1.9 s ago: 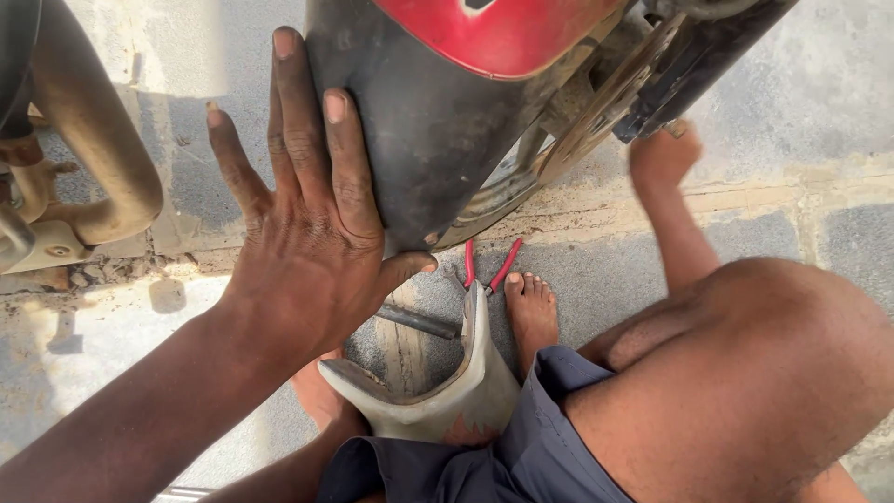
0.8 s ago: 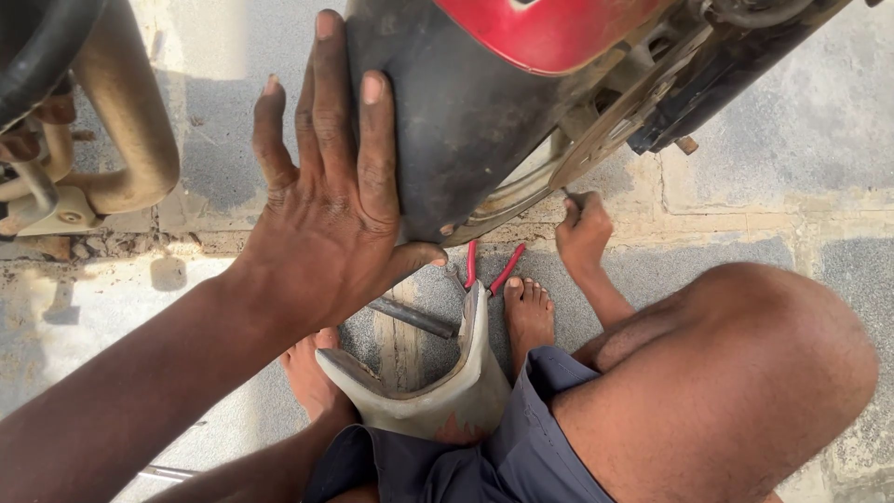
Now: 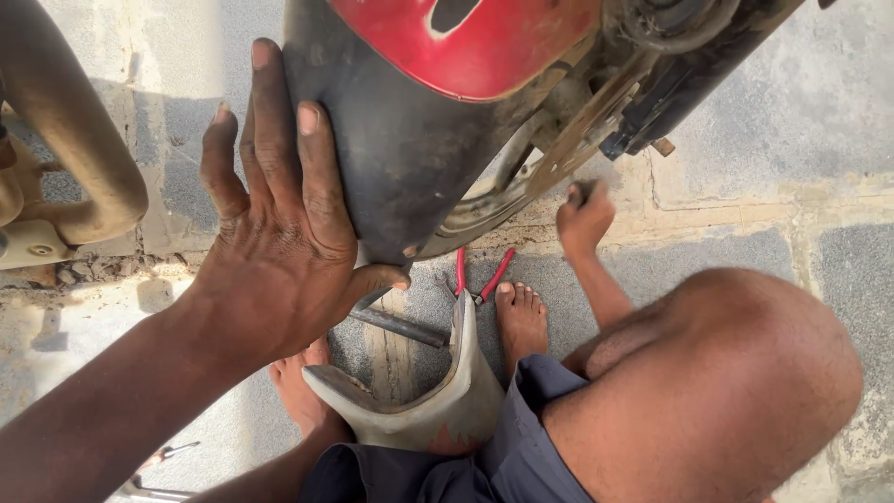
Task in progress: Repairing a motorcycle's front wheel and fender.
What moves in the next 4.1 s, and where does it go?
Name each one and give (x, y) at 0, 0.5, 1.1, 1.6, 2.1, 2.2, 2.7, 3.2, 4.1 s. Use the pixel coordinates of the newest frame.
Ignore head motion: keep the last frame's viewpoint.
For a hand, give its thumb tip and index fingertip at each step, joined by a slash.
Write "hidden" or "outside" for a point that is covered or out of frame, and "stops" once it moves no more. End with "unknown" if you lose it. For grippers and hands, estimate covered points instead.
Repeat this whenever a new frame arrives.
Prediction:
small dark open-end wrench: (581, 191) (664, 172) (520, 207) (550, 200) (542, 201) (539, 203) (528, 228) (594, 224) (890, 204)
motorcycle front wheel, fork and fender assembly: (538, 95) (526, 101) (518, 87) (529, 94) (529, 93) (533, 94) (563, 89) (594, 73) (683, 83)
left hand: (404, 286)/(306, 111) (403, 275)/(320, 108) (400, 266)/(300, 97) (403, 283)/(306, 117) (412, 266)/(310, 82) (413, 261)/(306, 66) (392, 240)/(305, 47) (366, 235)/(238, 37) (361, 156)/(290, 37)
right hand: (579, 186)/(581, 187) (599, 182)/(600, 188) (533, 209)/(535, 209) (539, 199)/(547, 200) (536, 201)/(544, 204) (533, 203)/(543, 205) (529, 228)/(534, 229) (579, 238)/(579, 235) outside

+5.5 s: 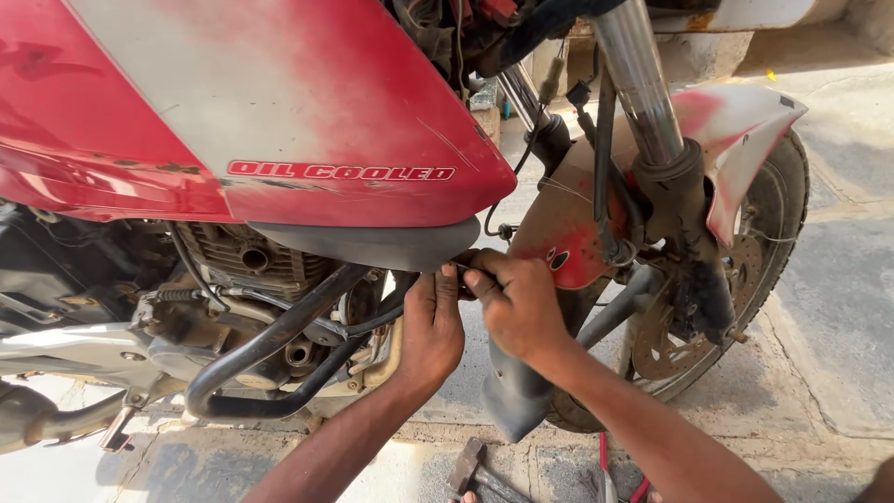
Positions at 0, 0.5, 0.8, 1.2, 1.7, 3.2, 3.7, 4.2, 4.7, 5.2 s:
small dark open-end wrench: (468, 270) (465, 292) (498, 283) (462, 281) (450, 256) hidden (441, 267) (429, 288) hidden hidden
left hand: (447, 266)/(465, 270) (460, 292)/(456, 288) (504, 341)/(503, 338) (472, 323)/(476, 328) (437, 281)/(443, 260) (458, 292)/(446, 282) (339, 267)/(298, 275) (326, 312)/(293, 320) (325, 318)/(313, 314) (281, 294)/(259, 295)
right hand: (468, 271)/(462, 268) (480, 306)/(470, 295) (495, 299)/(491, 298) (465, 296)/(469, 293) (464, 261)/(460, 258) (440, 260)/(448, 268) (419, 273)/(432, 280) (426, 308)/(427, 289) (418, 298)/(414, 270) (356, 308)/(354, 281)

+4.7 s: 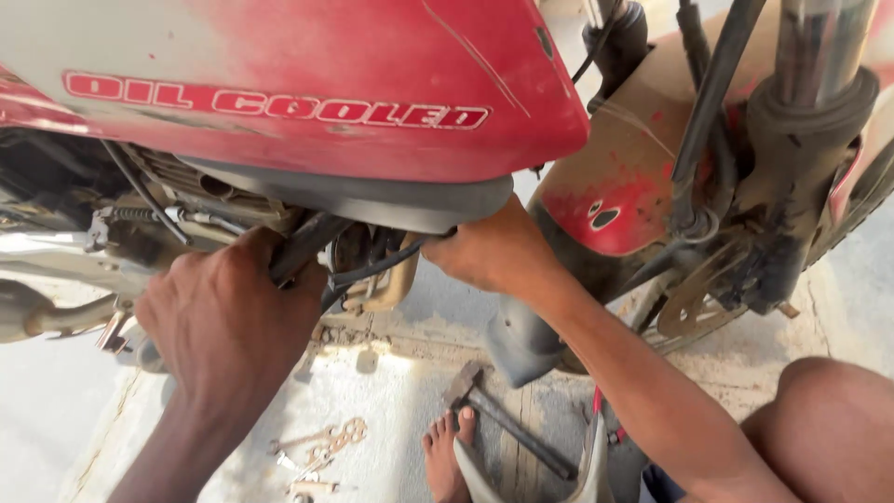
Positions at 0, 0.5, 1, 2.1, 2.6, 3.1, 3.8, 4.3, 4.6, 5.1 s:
small dark open-end wrench: hidden hidden hidden (448, 287) (459, 222) (471, 197) (488, 205) (487, 196) (474, 197) (463, 198)
left hand: (302, 264)/(287, 257) (238, 234)/(210, 234) (329, 253)/(307, 244) (335, 227)/(301, 233) (327, 219)/(292, 241) (315, 219)/(287, 240) (296, 231)/(270, 258) (290, 231)/(259, 247) (290, 242)/(258, 245) (287, 242)/(255, 254)
right hand: (422, 241)/(419, 204) (343, 251)/(341, 215) (308, 429)/(339, 422) (427, 288)/(447, 315) (450, 237)/(447, 246) (458, 199)/(451, 199) (454, 188)/(457, 193) (453, 187)/(456, 184) (449, 190)/(457, 186) (447, 195)/(456, 193)

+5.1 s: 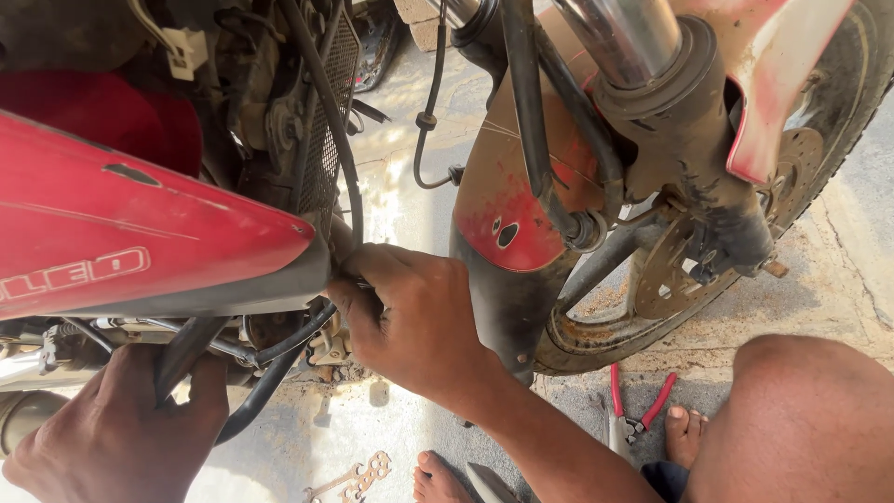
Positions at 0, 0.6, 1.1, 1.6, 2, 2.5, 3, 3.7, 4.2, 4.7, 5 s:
small dark open-end wrench: (358, 282) hidden hidden hidden (313, 332) (327, 342) (415, 186) outside outside outside outside
left hand: (195, 352)/(157, 377) (181, 355)/(147, 384) (182, 358)/(143, 392) (173, 372)/(143, 396) (177, 387)/(132, 410) (179, 397)/(136, 424) (154, 450)/(105, 434) outside/(336, 468) (430, 458)/(444, 433) (445, 459)/(469, 430) (459, 442)/(485, 418)
right hand: (335, 284)/(347, 278) (324, 296)/(333, 222) (325, 288)/(350, 290) (324, 316)/(345, 319) (351, 362)/(350, 352) (355, 365)/(360, 359) (409, 234)/(389, 266) outside/(390, 1) outside/(387, 10) (419, 1)/(381, 19) outside/(373, 19)

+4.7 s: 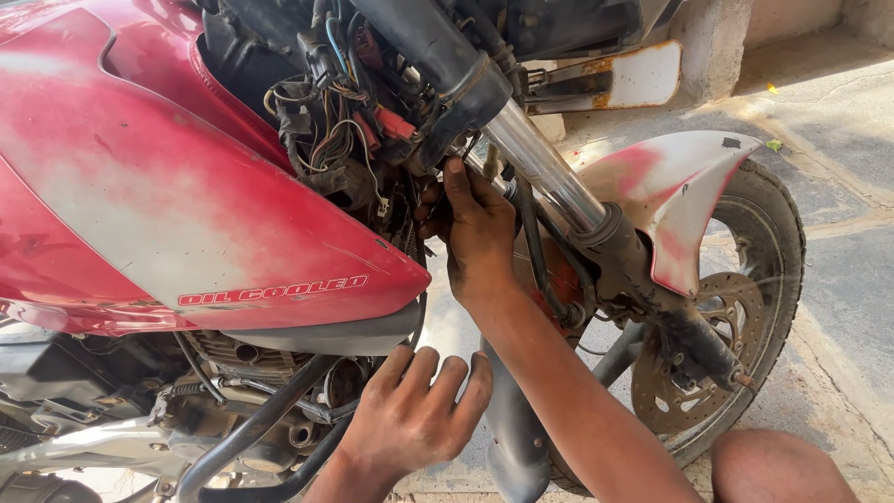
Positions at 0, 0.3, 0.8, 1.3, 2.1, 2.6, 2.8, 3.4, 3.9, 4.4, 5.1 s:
small dark open-end wrench: (465, 148) (460, 149) (450, 159) (439, 200) (458, 161) (457, 166) (465, 162) (455, 169) (453, 175) (446, 190) (415, 214)
left hand: (460, 383)/(474, 358) (468, 379)/(483, 357) (478, 363)/(485, 344) (480, 352)/(471, 355) (452, 368)/(449, 364) (467, 414)/(465, 406) (499, 418)/(480, 410) (516, 414)/(488, 395) (505, 402)/(485, 394) (510, 417)/(496, 404) (500, 432)/(502, 420)
right hand: (456, 164)/(436, 169) (457, 159)/(434, 169) (454, 173)/(440, 189) (438, 204)/(422, 202) (456, 177)/(452, 179) (468, 154)/(447, 190) (475, 153)/(452, 190) (470, 149)/(449, 189) (469, 151)/(446, 188) (466, 157)/(434, 215) (427, 230)/(405, 270)

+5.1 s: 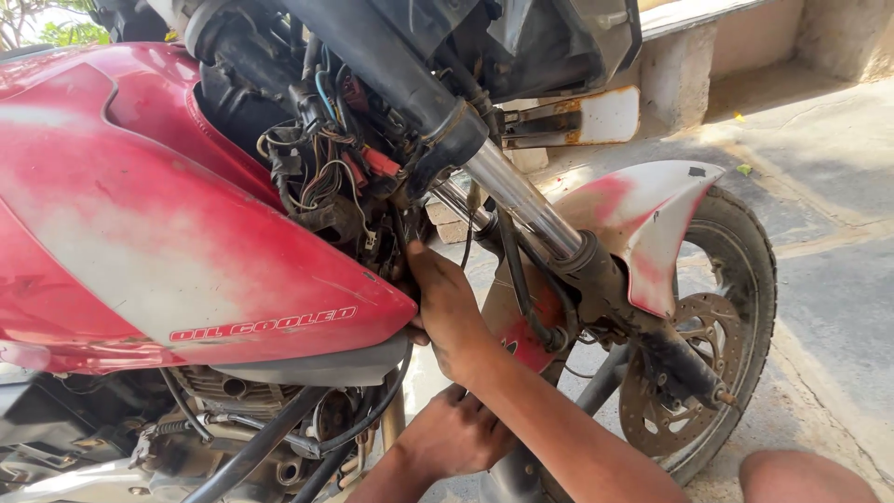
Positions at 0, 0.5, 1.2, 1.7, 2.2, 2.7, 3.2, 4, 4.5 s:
small dark open-end wrench: (411, 228) (570, 210) (536, 124) (533, 128) (527, 150) (534, 178) (493, 215) (435, 245) hidden
motorcycle front wheel, fork and fender assembly: (636, 319) (636, 319) (585, 309) (578, 315) (595, 312) (621, 303) (609, 294) (632, 312) (653, 286)
left hand: (495, 433)/(497, 420) (497, 425)/(468, 428) (458, 414)/(439, 422) (499, 476)/(453, 456) (524, 450)/(477, 466) (491, 407)/(453, 417) (484, 398)/(447, 408) (495, 389)/(462, 392) (502, 392)/(479, 360)
right hand: (422, 241)/(403, 279) (554, 231)/(534, 246) (534, 159)/(545, 172) (524, 158)/(535, 174) (525, 171)/(529, 196) (530, 193)/(540, 228) (485, 238)/(494, 240) (423, 266)/(436, 255) (431, 275)/(441, 272)

